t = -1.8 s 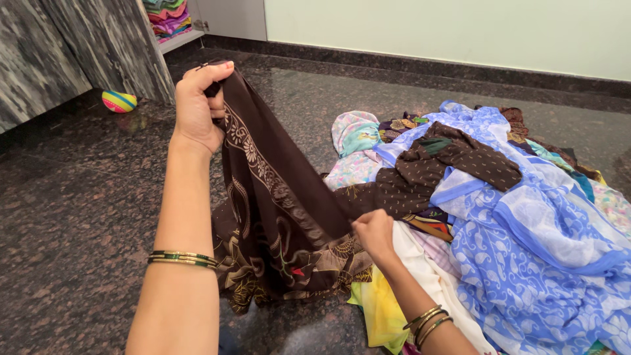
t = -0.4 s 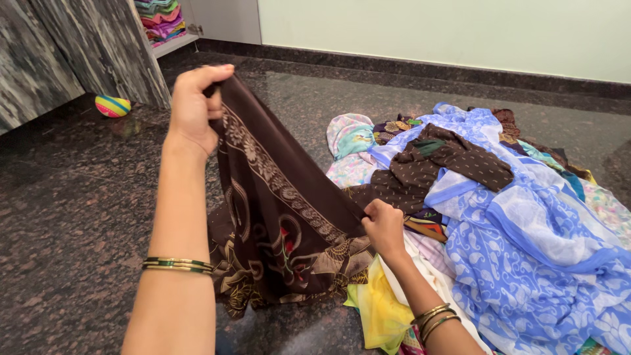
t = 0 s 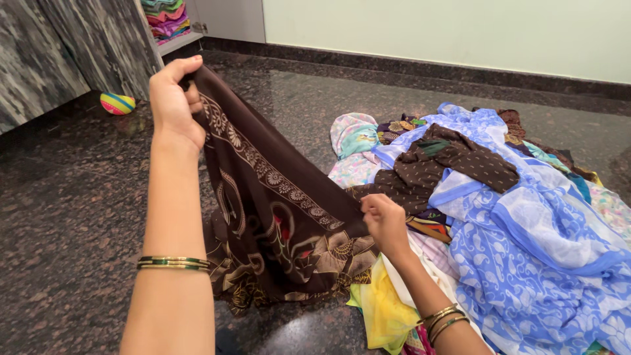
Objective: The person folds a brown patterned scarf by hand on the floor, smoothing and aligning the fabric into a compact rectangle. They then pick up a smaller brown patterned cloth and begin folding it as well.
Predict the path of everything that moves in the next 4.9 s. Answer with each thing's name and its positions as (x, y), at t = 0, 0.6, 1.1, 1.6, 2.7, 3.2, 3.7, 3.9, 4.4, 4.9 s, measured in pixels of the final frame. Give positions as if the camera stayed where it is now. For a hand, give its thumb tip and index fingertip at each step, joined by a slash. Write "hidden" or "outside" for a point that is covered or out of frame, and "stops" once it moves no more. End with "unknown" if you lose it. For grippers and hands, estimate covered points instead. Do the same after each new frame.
brown patterned scarf: (274, 217) (280, 213) (326, 139) outside (345, 109) (318, 274) (305, 248) (304, 249) (321, 250) (325, 251)
left hand: (193, 57)/(181, 78) (171, 64)/(164, 80) (229, 22)/(223, 21) outside outside (314, 197)/(318, 210) (325, 209)/(335, 209) (327, 209)/(337, 205) (321, 193)/(321, 195) (338, 218)/(337, 219)
right hand: (369, 211)/(365, 207) (385, 195)/(394, 193) (522, 34)/(533, 30) outside outside (336, 228)/(343, 225) (356, 234)/(357, 232) (358, 232)/(359, 229) (357, 225)/(363, 223) (344, 216)/(356, 211)

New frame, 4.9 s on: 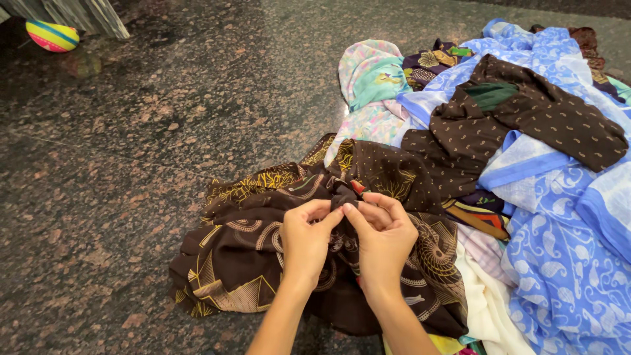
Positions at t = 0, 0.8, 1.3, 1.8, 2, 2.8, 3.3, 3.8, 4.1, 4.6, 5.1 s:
brown patterned scarf: (325, 256) (311, 250) (308, 248) (299, 236) (306, 238) (319, 242) (330, 252) (327, 243) (322, 250) (325, 246) (329, 241)
left hand: (341, 208)/(340, 207) (292, 178)/(298, 172) (257, 188)/(266, 171) (255, 179)/(259, 165) (276, 184)/(278, 168) (281, 180)/(289, 170) (372, 144)/(371, 129) (362, 129)/(358, 122) (362, 126)/(357, 121) (374, 124)/(370, 114) (378, 132)/(371, 121)
right hand: (350, 205)/(366, 193) (333, 275)/(343, 265) (215, 254)/(212, 236) (331, 304)/(325, 297) (350, 281)/(361, 254) (357, 276)/(363, 265) (340, 289)/(375, 262) (370, 268)/(381, 254) (373, 269)/(383, 273) (361, 263)/(369, 251) (368, 253)/(368, 250)

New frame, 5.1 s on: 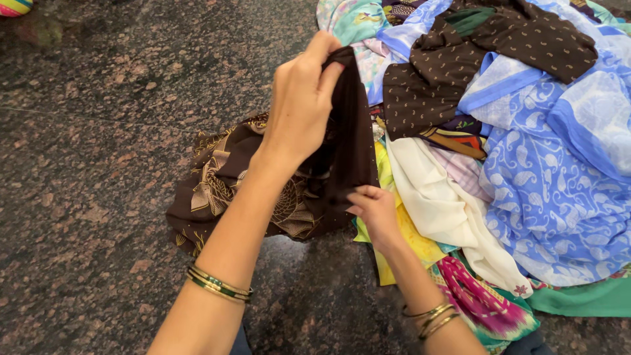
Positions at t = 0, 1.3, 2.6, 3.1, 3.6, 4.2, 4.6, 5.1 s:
brown patterned scarf: (311, 182) (313, 170) (304, 176) (310, 177) (295, 179) (211, 127) outside outside
left hand: (341, 59)/(334, 48) (320, 55)/(316, 57) (308, 77)/(309, 75) (299, 73)/(301, 73) (269, 67)/(271, 68) outside unknown
right hand: (351, 198)/(352, 195) (393, 195)/(400, 193) (379, 203)/(377, 196) (396, 206)/(393, 201) (387, 210)/(384, 204) outside unknown

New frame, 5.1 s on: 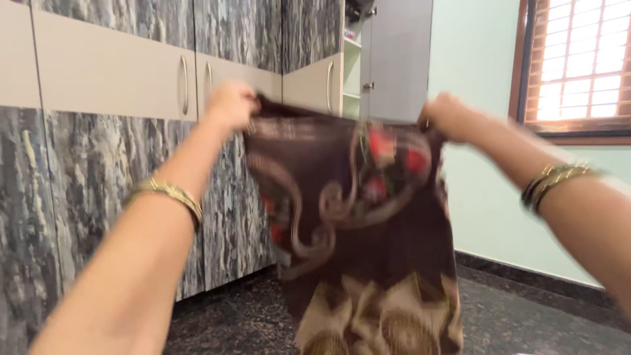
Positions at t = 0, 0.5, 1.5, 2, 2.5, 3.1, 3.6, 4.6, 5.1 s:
brown patterned scarf: (355, 232) (295, 222) (340, 197) (376, 166) (370, 152) (385, 170) (397, 209) outside outside
left hand: (261, 104)/(260, 95) (235, 97)/(238, 97) (265, 62)/(270, 53) (262, 32)/(266, 23) (258, 12)/(265, 13) (313, 70)/(311, 60) (309, 124)/(307, 121) outside outside
right hand: (430, 121)/(420, 121) (388, 145)/(393, 139) (448, 53)/(444, 48) (463, 25)/(453, 23) outside (486, 44)/(484, 42) (484, 134)/(480, 127) outside outside

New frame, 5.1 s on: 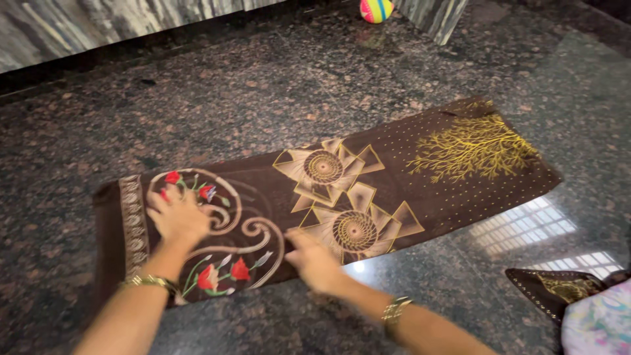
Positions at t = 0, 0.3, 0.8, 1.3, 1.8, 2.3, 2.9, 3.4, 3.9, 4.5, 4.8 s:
brown patterned scarf: (330, 197) (326, 198) (353, 195) (372, 203) (395, 201) (394, 204) (375, 207) (350, 210) (312, 218) (304, 222) (301, 214)
left hand: (211, 207)/(185, 190) (338, 254)/(338, 221) (373, 255)/(391, 225) (393, 267)/(421, 244) (409, 189)/(404, 164) (409, 188)/(401, 160) (394, 182)/(386, 157) (232, 210)/(243, 213) (235, 214)/(254, 232) (219, 222)/(223, 183) (203, 225)/(182, 202)
right hand: (290, 256)/(288, 234) (475, 210)/(499, 213) (537, 179)/(586, 199) (583, 213)/(602, 198) (519, 175)/(529, 170) (538, 140)/(573, 121) (585, 179)/(577, 185) (415, 160)/(411, 148) (250, 246)/(251, 224) (296, 252)/(295, 237) (299, 259)/(299, 244)

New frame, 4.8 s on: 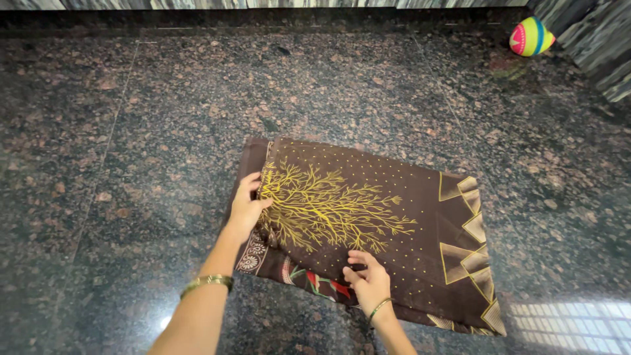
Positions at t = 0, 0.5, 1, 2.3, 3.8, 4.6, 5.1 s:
brown patterned scarf: (365, 227) (358, 232) (356, 222) (374, 241) (375, 247) (376, 242) (377, 247)
left hand: (271, 200)/(260, 173) (259, 205)/(254, 194) (251, 233)/(228, 233) (302, 189)/(287, 164) (280, 237)/(273, 213) (271, 229)/(230, 229) (265, 235)/(267, 226)
right hand: (347, 270)/(351, 254) (366, 278)/(365, 266) (450, 280)/(469, 290) (438, 261)/(453, 249) (380, 280)/(400, 251) (463, 284)/(490, 263) (377, 273)/(397, 242)

